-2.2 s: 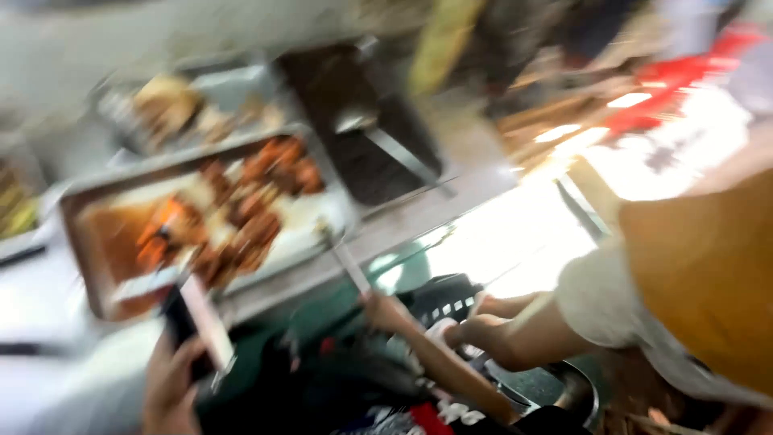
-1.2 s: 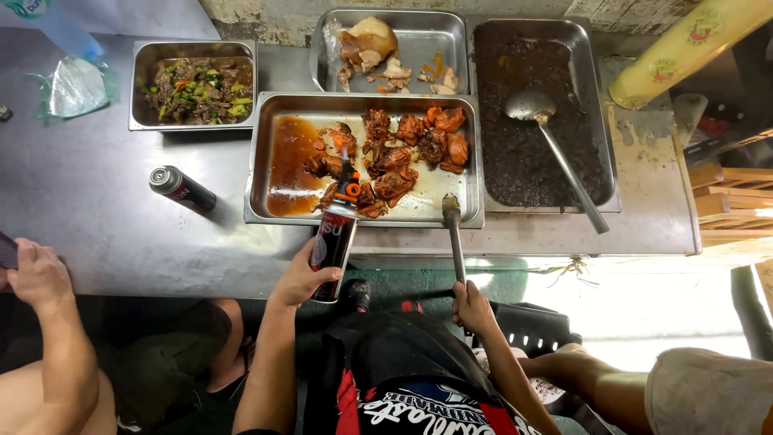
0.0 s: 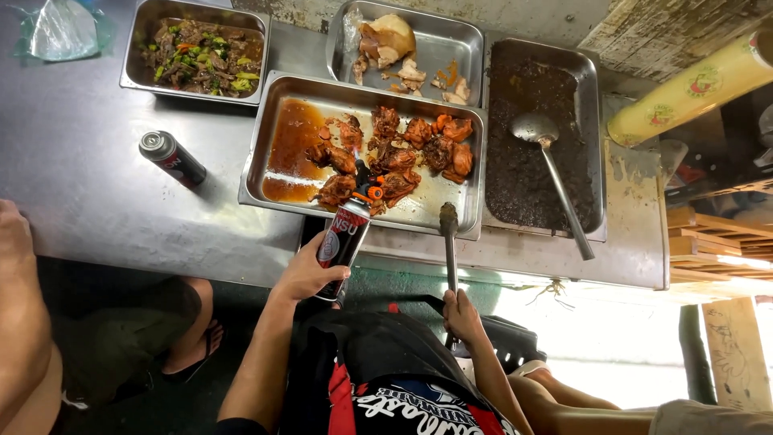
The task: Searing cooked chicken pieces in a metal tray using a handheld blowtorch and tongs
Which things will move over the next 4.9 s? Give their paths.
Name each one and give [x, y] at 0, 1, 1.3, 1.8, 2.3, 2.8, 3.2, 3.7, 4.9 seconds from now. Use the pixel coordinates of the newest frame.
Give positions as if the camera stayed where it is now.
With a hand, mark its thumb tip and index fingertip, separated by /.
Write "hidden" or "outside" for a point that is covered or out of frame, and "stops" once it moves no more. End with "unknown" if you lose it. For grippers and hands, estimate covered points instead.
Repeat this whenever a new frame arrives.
butane blowtorch with black and orange head: [345, 238] [319, 235] [318, 233] [319, 232] [319, 232] [326, 236] [323, 232] [327, 227] [341, 230]
metal tongs: [451, 254] [384, 169] [390, 161] [380, 162] [431, 159] [446, 196] [443, 205] [426, 193] [445, 235]
left hand: [352, 274]/[340, 234] [326, 267]/[318, 228] [325, 266]/[319, 227] [328, 265]/[316, 224] [328, 268]/[319, 224] [331, 267]/[324, 225] [330, 266]/[323, 225] [332, 258]/[328, 217] [347, 257]/[344, 229]
right hand: [445, 290]/[443, 309] [396, 197]/[413, 188] [400, 188]/[408, 191] [393, 184]/[407, 172] [437, 196]/[457, 188] [448, 231]/[460, 223] [439, 241]/[453, 240] [420, 235]/[436, 226] [435, 278]/[447, 282]

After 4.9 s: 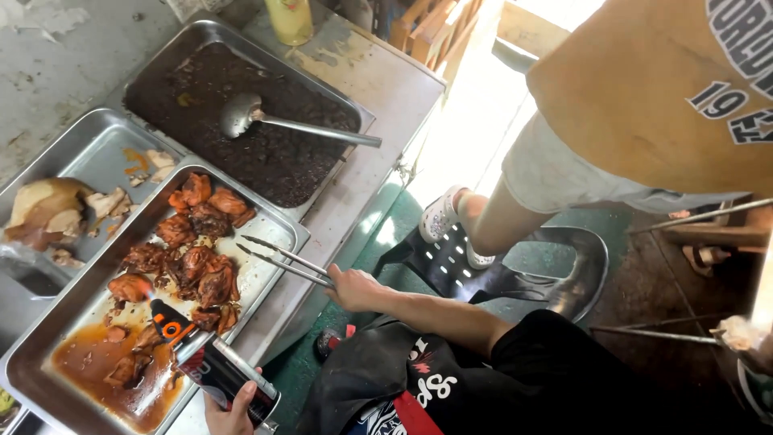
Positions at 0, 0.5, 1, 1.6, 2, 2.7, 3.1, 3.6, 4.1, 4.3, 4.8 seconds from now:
butane blowtorch with black and orange head: [221, 372] [233, 374] [224, 368] [217, 367] [222, 360] [222, 361] [212, 380] [222, 366] [230, 363] [227, 360] [214, 358]
left hand: [251, 380]/[227, 364] [256, 381]/[226, 362] [253, 377]/[231, 361] [248, 380]/[222, 363] [257, 369]/[220, 359] [258, 367]/[219, 357] [242, 393]/[212, 370] [257, 372]/[215, 360] [262, 370]/[222, 358] [259, 368]/[218, 355] [247, 361]/[206, 353]

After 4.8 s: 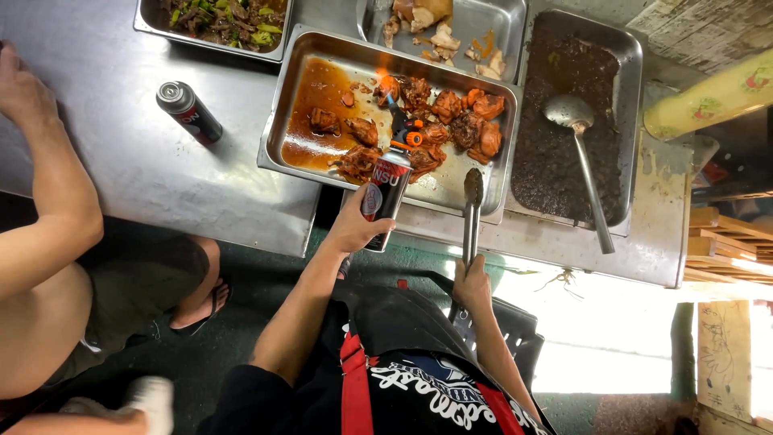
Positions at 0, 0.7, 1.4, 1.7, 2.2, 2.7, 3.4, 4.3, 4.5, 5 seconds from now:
butane blowtorch with black and orange head: [385, 195] [398, 237] [381, 252] [369, 250] [368, 237] [381, 242] [392, 259] [407, 255] stops
metal tongs: [471, 221] [471, 220] [472, 220] [506, 203] [495, 160] [498, 177] [483, 195] [507, 228] stops
orange glazed chicken piece: [489, 140] [489, 140] [489, 140] [489, 140] [484, 140] [447, 169] [452, 161] stops
left hand: [398, 225]/[381, 185] [400, 270]/[395, 225] [380, 289]/[380, 241] [368, 286]/[369, 238] [373, 272]/[373, 226] [378, 275]/[384, 229] [388, 293]/[395, 244] [405, 288]/[407, 241] [403, 290]/[406, 244] [402, 294]/[403, 246]
right hand: [455, 259]/[465, 266] [455, 260]/[465, 267] [460, 259]/[471, 265] [501, 245]/[524, 231] [490, 197]/[515, 186] [501, 218]/[499, 212] [495, 232]/[502, 219] [505, 268]/[520, 255] [503, 272]/[515, 257] [500, 272]/[514, 259]

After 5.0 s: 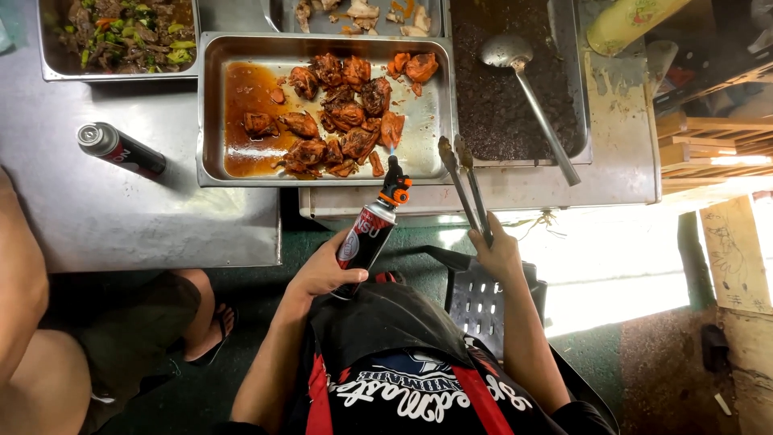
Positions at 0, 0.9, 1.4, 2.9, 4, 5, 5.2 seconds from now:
butane blowtorch with black and orange head: [365, 242] [353, 236] [350, 231] [363, 233] [447, 222] [455, 224] [454, 227]
metal tongs: [466, 191] [428, 169] [431, 173] [448, 181] [539, 189] [540, 186] [544, 208]
left hand: [369, 277]/[363, 230] [361, 269]/[354, 221] [360, 264]/[355, 219] [373, 267]/[363, 222] [467, 261]/[441, 226] [479, 259]/[439, 221] [481, 257]/[440, 221]
right hand: [468, 231]/[481, 215] [442, 210]/[458, 184] [437, 182]/[433, 198] [464, 213]/[463, 214] [538, 212]/[531, 216] [544, 230]/[529, 233] [546, 243]/[528, 255]

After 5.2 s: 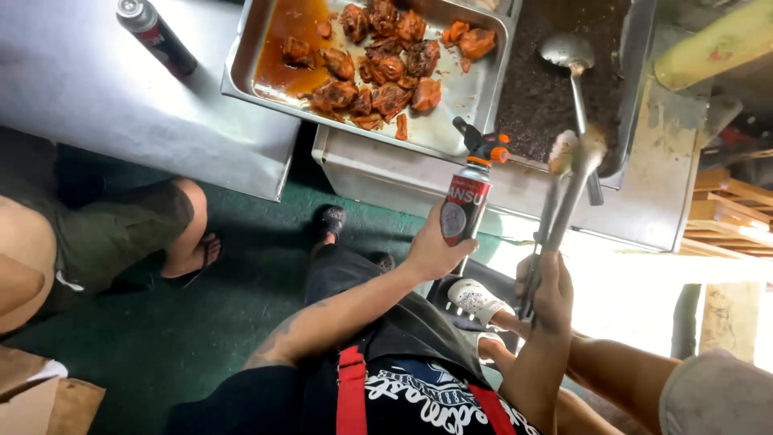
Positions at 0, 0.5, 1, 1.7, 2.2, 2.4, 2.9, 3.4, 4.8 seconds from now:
butane blowtorch with black and orange head: [463, 209] [456, 202] [451, 207] [450, 210] [457, 215] [457, 215] [445, 210] [442, 210] [445, 187]
metal tongs: [559, 215] [558, 219] [550, 227] [554, 220] [535, 236] [533, 231] [520, 231] [518, 231] [524, 233]
left hand: [481, 244]/[450, 201] [475, 235]/[444, 192] [465, 239]/[445, 202] [457, 253]/[444, 210] [467, 255]/[451, 213] [466, 251]/[448, 209] [458, 245]/[438, 203] [455, 247]/[430, 201] [459, 221]/[438, 186]
right hand: [551, 251]/[528, 259] [555, 260]/[522, 274] [468, 331]/[548, 266] [552, 257]/[531, 245] [464, 342]/[507, 297] [461, 347]/[506, 293] [512, 268]/[500, 277] [512, 270]/[499, 263] [514, 275]/[502, 280]

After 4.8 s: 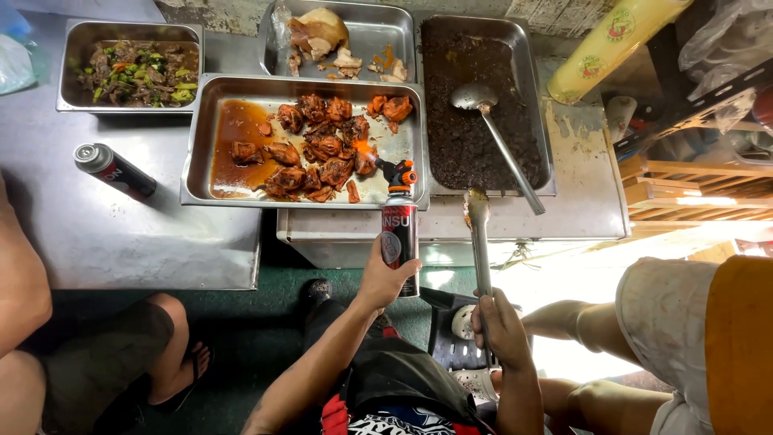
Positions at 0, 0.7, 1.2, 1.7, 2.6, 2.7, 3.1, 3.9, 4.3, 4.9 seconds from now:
butane blowtorch with black and orange head: [399, 236] [395, 252] [363, 269] [345, 268] [359, 267] [361, 267] [367, 271] [369, 259] [367, 267] [365, 274]
metal tongs: [481, 257] [474, 257] [430, 202] [408, 179] [422, 190] [433, 188] [466, 223] [467, 239] [466, 246] [463, 248]
left hand: [418, 263]/[393, 237] [413, 280]/[395, 251] [377, 303]/[351, 258] [360, 299]/[335, 258] [371, 299]/[353, 254] [372, 300]/[355, 255] [376, 305]/[360, 260] [381, 292]/[363, 249] [380, 301]/[361, 258] [379, 309]/[358, 264]
right hand: [484, 298]/[476, 306] [479, 295]/[469, 301] [447, 234]/[458, 222] [429, 199]/[428, 202] [445, 215]/[445, 217] [456, 220]/[456, 219] [481, 258]/[481, 251] [478, 271]/[476, 263] [476, 275]/[471, 268] [472, 278]/[464, 279]

